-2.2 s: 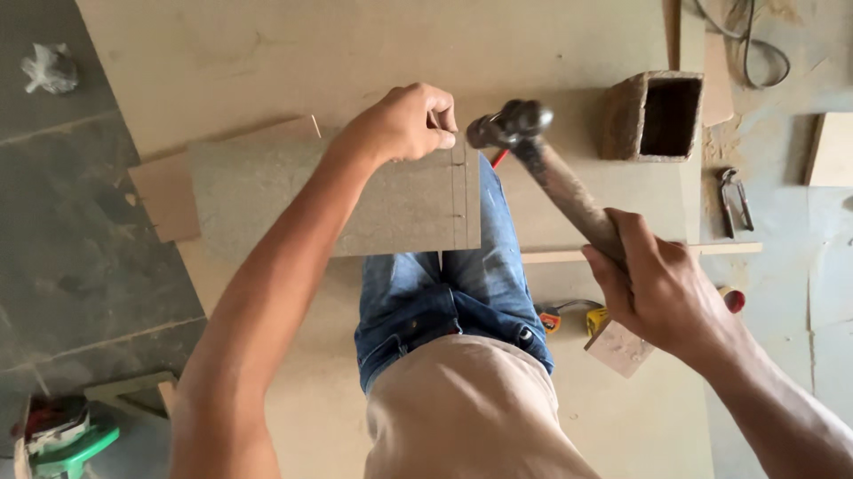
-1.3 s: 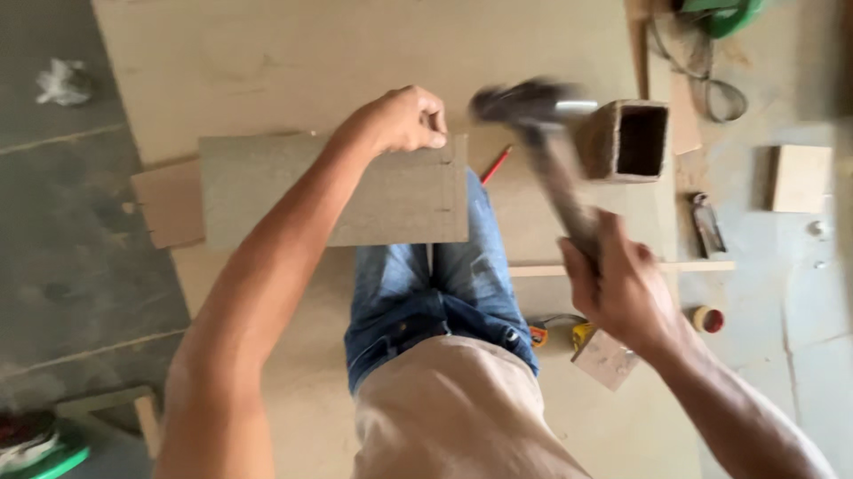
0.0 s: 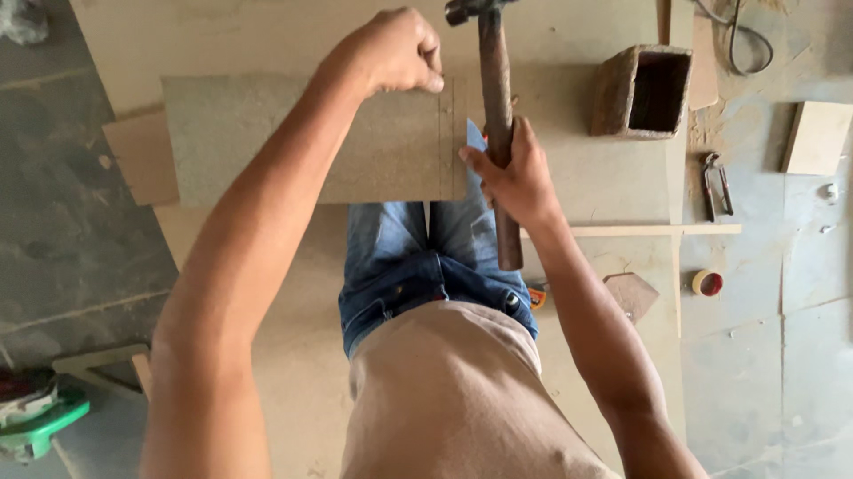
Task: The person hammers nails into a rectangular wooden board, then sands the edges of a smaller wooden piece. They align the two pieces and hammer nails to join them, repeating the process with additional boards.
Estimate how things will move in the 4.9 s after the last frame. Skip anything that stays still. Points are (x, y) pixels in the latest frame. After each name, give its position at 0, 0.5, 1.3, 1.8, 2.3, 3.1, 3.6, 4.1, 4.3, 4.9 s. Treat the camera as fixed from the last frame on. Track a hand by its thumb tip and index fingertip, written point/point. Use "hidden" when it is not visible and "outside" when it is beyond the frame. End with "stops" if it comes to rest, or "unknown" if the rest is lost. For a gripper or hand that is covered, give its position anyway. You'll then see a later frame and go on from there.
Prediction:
ball-peen hammer with wooden handle: (498, 113) (506, 119) (505, 112) (517, 109) (520, 146) (528, 129) (502, 146) (508, 146) (640, 179) (524, 149)
rectangular board marked with a circled 2: (320, 138) (322, 138) (326, 132) (326, 121) (325, 129) (326, 131) stops
left hand: (438, 91)/(433, 78) (438, 84)/(449, 73) (243, 197)/(213, 177) (294, 155)/(288, 132) (297, 163)/(279, 138) (298, 162)/(283, 138) (299, 164)/(281, 143) (299, 171)/(280, 145) (299, 167)/(287, 143) (295, 171)/(279, 148)
right hand: (466, 152)/(497, 144) (466, 148)/(493, 138) (470, 139)/(492, 123) (495, 135)/(511, 125) (546, 198)/(569, 182) (530, 203)/(550, 186) (519, 204)/(539, 181) (523, 212)/(542, 190) (561, 238)/(574, 235) (518, 222)/(539, 206)

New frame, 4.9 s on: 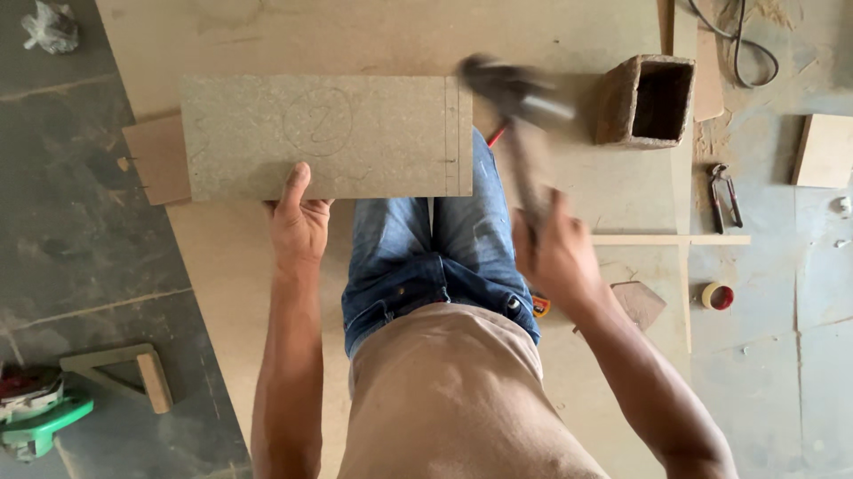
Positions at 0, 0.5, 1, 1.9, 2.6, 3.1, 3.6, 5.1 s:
ball-peen hammer with wooden handle: (525, 149) (675, 210) (581, 158) (602, 194) (559, 196) (590, 251) (587, 227) (528, 179)
right hand: (519, 221)/(541, 205) (545, 230)/(547, 241) (538, 226)/(565, 211) (558, 258)/(573, 240) (552, 265)/(569, 248) (549, 288)/(553, 285) (549, 279)/(569, 259) (530, 221)/(550, 209)

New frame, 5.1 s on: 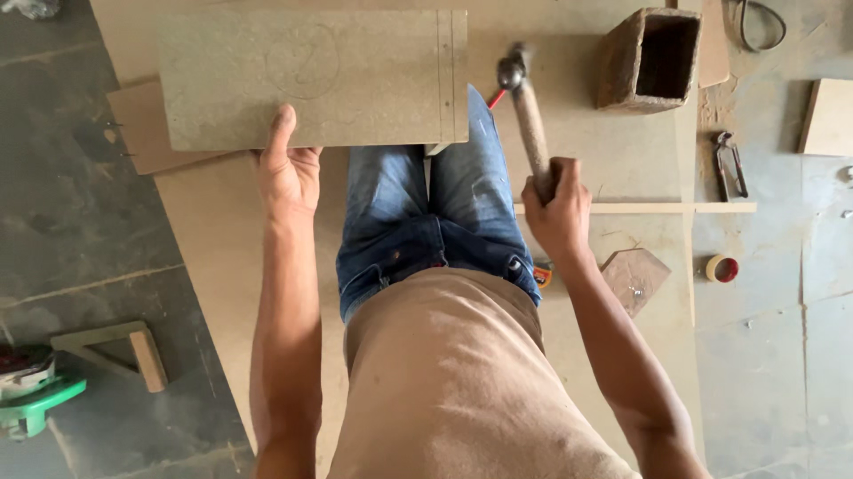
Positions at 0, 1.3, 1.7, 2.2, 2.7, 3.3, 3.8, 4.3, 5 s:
ball-peen hammer with wooden handle: (529, 122) (544, 178) stops
rectangular board marked with a circled 2: (316, 80) (315, 108) (313, 112) (300, 78) (242, 54) outside outside outside outside
plain rectangular wooden board: (435, 150) (430, 150) (430, 151) (429, 102) (435, 82) (391, 53) outside outside outside
left hand: (286, 115)/(281, 96) (280, 109)/(276, 91) (281, 112)/(278, 93) (252, 42)/(255, 32) (251, 14)/(269, 8) outside (333, 64)/(344, 63) outside (326, 33)/(314, 25)
right hand: (531, 180)/(551, 167) (442, 138)/(457, 119) (454, 134)/(474, 103) (470, 69)/(473, 43) (448, 63)/(475, 29) outside outside outside (474, 62)/(497, 43)

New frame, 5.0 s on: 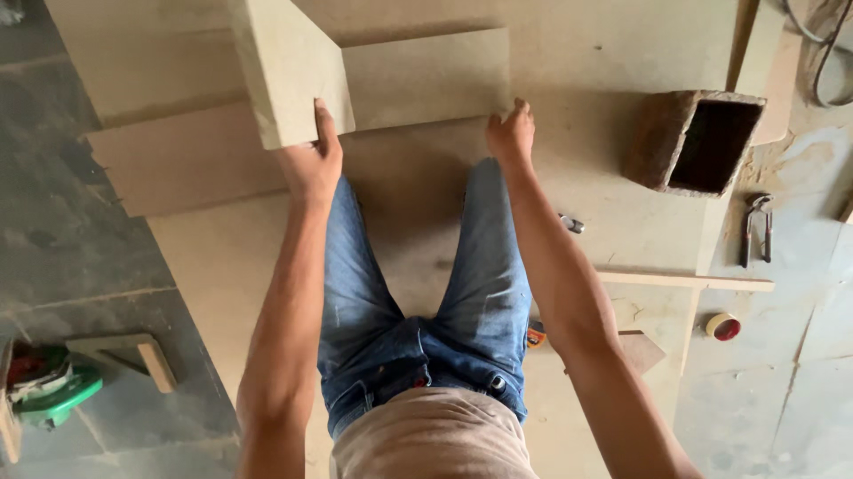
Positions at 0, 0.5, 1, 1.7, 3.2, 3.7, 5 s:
rectangular board marked with a circled 2: (426, 80) (432, 77) (435, 75) (429, 121) stops
plain rectangular wooden board: (296, 69) (301, 85) (304, 88) (341, 125) (318, 128) (354, 167) (354, 167)
small brown wood scrap holding nails: (640, 351) (640, 351) (640, 351) (640, 351) (620, 336) (580, 263) (579, 281)
left hand: (321, 104)/(308, 92) (313, 119)/(306, 110) (326, 118)/(317, 110) (354, 145)/(347, 155) (356, 185)/(327, 175) (499, 257)/(510, 245) (528, 314)/(522, 302)
right hand: (493, 103)/(522, 81) (452, 151)/(460, 110) (451, 133)/(463, 94) (603, 295)/(615, 284) (581, 330)/(643, 347) (542, 259)/(606, 259) (559, 339)/(607, 350)

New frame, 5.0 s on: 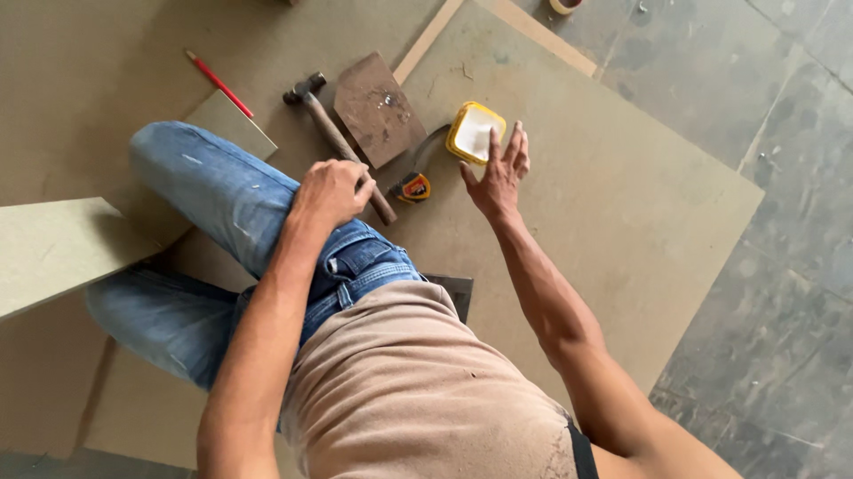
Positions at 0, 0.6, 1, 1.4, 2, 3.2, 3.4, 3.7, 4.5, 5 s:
left hand: (373, 179)/(363, 178) (373, 179)/(362, 176) (282, 171)/(273, 152) (186, 254)/(178, 247) (165, 252)/(118, 269) (170, 250)/(134, 260) stops
right hand: (461, 166)/(493, 125) (480, 184)/(490, 151) (437, 151)/(422, 125) (89, 224)/(1, 193) (52, 227)/outside outside outside (50, 244)/outside (68, 257)/outside (72, 271)/outside

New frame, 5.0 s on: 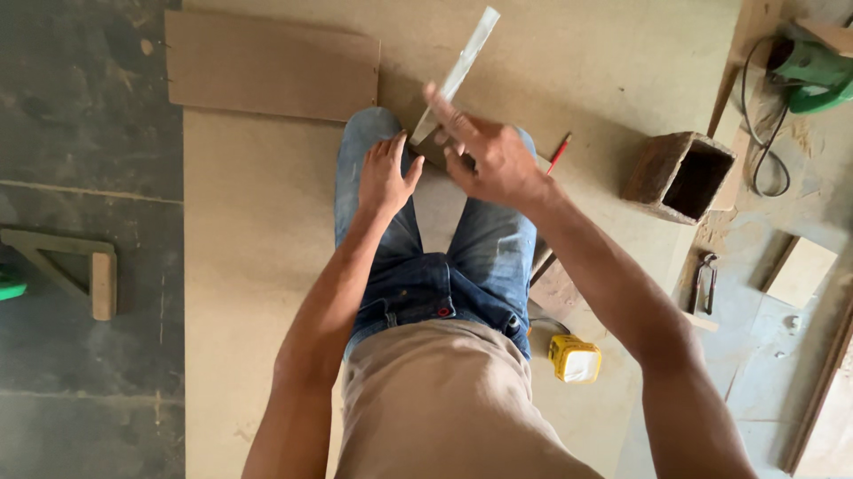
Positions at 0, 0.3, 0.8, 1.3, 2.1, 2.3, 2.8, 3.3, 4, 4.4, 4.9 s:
right hand: (453, 153)/(437, 93) (464, 155)/(432, 111) (458, 147)/(430, 99) (453, 170)/(419, 129) (526, 62)/(506, 8) (515, 89)/(476, 53) (465, 151)/(446, 96) (455, 163)/(419, 123) (508, 89)/(492, 33) (455, 152)/(422, 110) (519, 79)/(492, 37)

